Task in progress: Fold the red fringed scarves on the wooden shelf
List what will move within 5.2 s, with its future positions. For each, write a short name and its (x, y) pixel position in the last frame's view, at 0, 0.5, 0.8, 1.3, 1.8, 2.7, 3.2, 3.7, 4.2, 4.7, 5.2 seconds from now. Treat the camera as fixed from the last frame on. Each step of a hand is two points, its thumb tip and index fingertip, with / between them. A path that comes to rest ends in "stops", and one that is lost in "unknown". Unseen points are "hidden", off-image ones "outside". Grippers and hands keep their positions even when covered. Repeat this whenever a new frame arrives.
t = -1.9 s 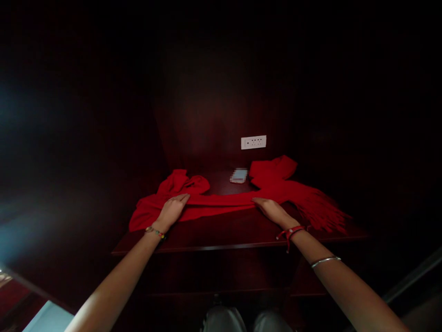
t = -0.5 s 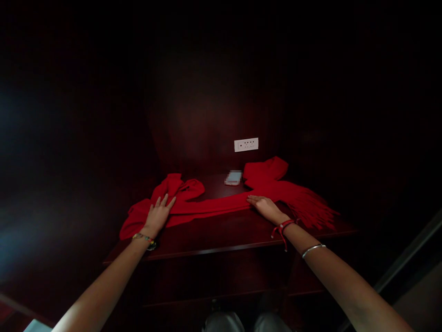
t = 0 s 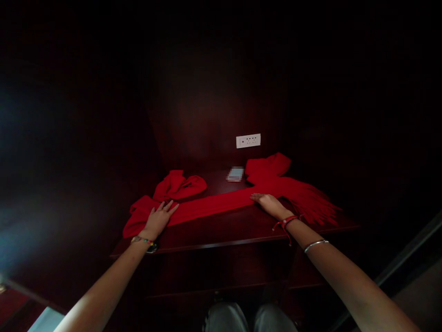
red fringed scarf: (218, 203) (218, 204) (217, 205) (230, 202) (218, 205) (228, 203) (217, 205) (211, 202) (225, 181) (244, 197) (229, 202)
left hand: (164, 214)/(179, 205) (161, 221)/(176, 211) (160, 228)/(177, 213) (224, 207)/(223, 199) (214, 208)/(208, 200) (210, 210)/(207, 202) (206, 217)/(208, 209) (203, 207)/(205, 205) (209, 196)/(215, 186) (224, 203)/(219, 191) (208, 198)/(193, 190)
right hand: (259, 200)/(250, 198) (260, 198)/(250, 194) (261, 200)/(251, 197) (246, 207)/(240, 198) (225, 205)/(223, 197) (252, 203)/(253, 194) (230, 210)/(223, 206) (220, 209)/(217, 202) (238, 182)/(232, 178) (284, 187)/(273, 177) (245, 203)/(234, 194)

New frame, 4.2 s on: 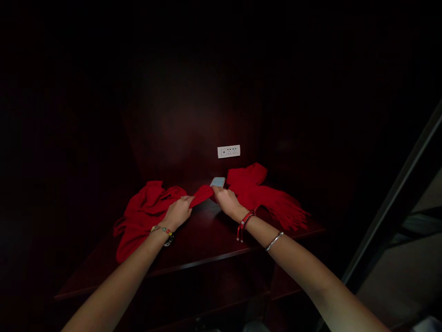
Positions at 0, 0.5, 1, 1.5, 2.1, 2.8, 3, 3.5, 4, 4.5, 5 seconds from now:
red fringed scarf: (206, 192) (226, 208) (210, 214) (212, 212) (204, 216) (200, 219) (201, 220) (201, 221) (202, 220) (205, 218) (218, 211)
left hand: (189, 209)/(196, 198) (205, 215)/(200, 203) (188, 211)/(172, 204) (183, 212)/(163, 199) (143, 230)/(142, 217) (135, 240)/(146, 227) (140, 234)/(150, 222) (125, 242)/(148, 223) (125, 253)/(148, 238) (170, 233)/(173, 222) (179, 229)/(180, 219)
right hand: (219, 193)/(213, 189) (263, 196)/(253, 187) (227, 214)/(216, 205) (229, 214)/(222, 208) (229, 215)/(225, 214) (222, 221)/(220, 218) (226, 217)/(220, 215) (229, 217)/(221, 214) (230, 222)/(222, 220) (231, 219)/(223, 217) (192, 231)/(190, 219)

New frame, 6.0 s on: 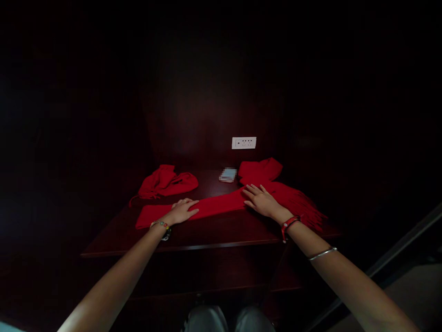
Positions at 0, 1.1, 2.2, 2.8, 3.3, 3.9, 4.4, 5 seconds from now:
red fringed scarf: (224, 202) (209, 208) (207, 209) (225, 204) (225, 203) (222, 204) (250, 186) (258, 195)
left hand: (198, 209)/(199, 201) (172, 212)/(168, 213) (152, 211)/(145, 214) (178, 214)/(177, 205) (154, 215)/(147, 205) (162, 187)/(161, 192) (232, 172)/(229, 163) (257, 206)/(252, 189)
right hand: (243, 202)/(241, 191) (220, 211)/(217, 203) (220, 211)/(218, 203) (191, 218)/(189, 207) (197, 218)/(194, 205) (166, 206)/(165, 204) (267, 163)/(267, 164) (271, 201)/(259, 187)

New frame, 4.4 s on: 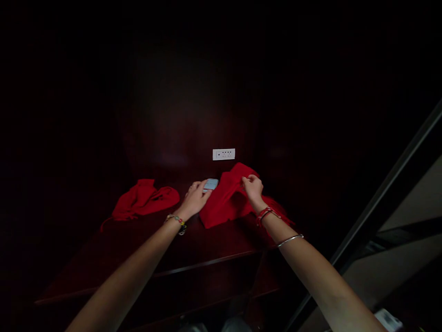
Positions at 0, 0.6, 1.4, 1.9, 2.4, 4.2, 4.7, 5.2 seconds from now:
red fringed scarf: (228, 201) (237, 207) (230, 195) (200, 178) (174, 220) (182, 230) (183, 228) (189, 224)
left hand: (210, 190)/(208, 180) (236, 218)/(232, 202) (229, 209)/(226, 194) (187, 185)/(193, 174) (159, 217)/(160, 212) (139, 219)/(141, 216) unknown
right hand: (243, 178)/(243, 179) (248, 213)/(237, 200) (238, 192)/(232, 189) (212, 176)/(201, 165) (191, 223)/(193, 203) (234, 212)/(229, 205) (216, 219)/(214, 213) unknown

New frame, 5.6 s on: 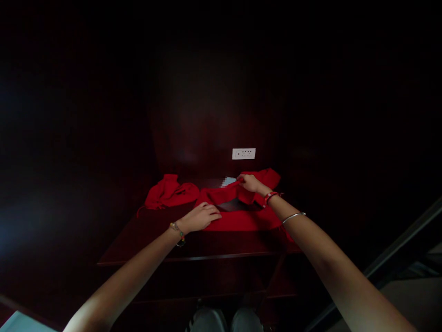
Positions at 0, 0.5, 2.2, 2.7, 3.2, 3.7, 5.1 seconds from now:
red fringed scarf: (228, 219) (226, 218) (218, 209) (219, 208) (225, 208) (226, 206) (220, 218)
left hand: (212, 218)/(221, 216) (199, 207)/(197, 206) (154, 197)/(155, 198) (214, 217)/(217, 210) (221, 214)/(221, 206) (221, 213)/(224, 206) (218, 213)/(224, 209)
right hand: (241, 184)/(237, 181) (264, 196)/(256, 192) (281, 183)/(281, 182) (227, 224)/(222, 210) (240, 210)/(242, 200) (232, 209)/(236, 200) (225, 220)/(220, 213)

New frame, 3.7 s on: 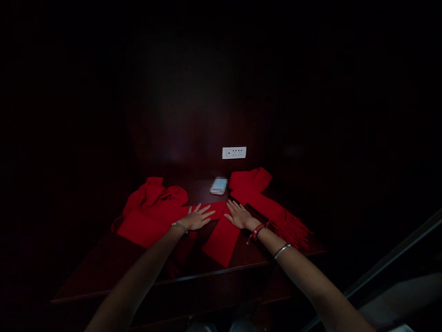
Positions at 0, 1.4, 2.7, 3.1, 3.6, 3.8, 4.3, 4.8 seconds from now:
red fringed scarf: (218, 211) (211, 226) (194, 216) (194, 218) (197, 234) (197, 236) (208, 223) (208, 230)
left hand: (211, 219)/(215, 211) (208, 220)/(215, 214) (163, 235)/(164, 231) (179, 211)/(183, 208) (201, 230)/(204, 227) (200, 231)/(204, 225) (209, 233)/(206, 224) (202, 225)/(202, 214)
right hand: (224, 214)/(228, 203) (217, 228)/(210, 221) (210, 236)/(205, 236) (217, 229)/(215, 231) (211, 219)/(208, 220) (207, 217)/(208, 216) (223, 246)/(224, 227) (233, 230)/(230, 229)

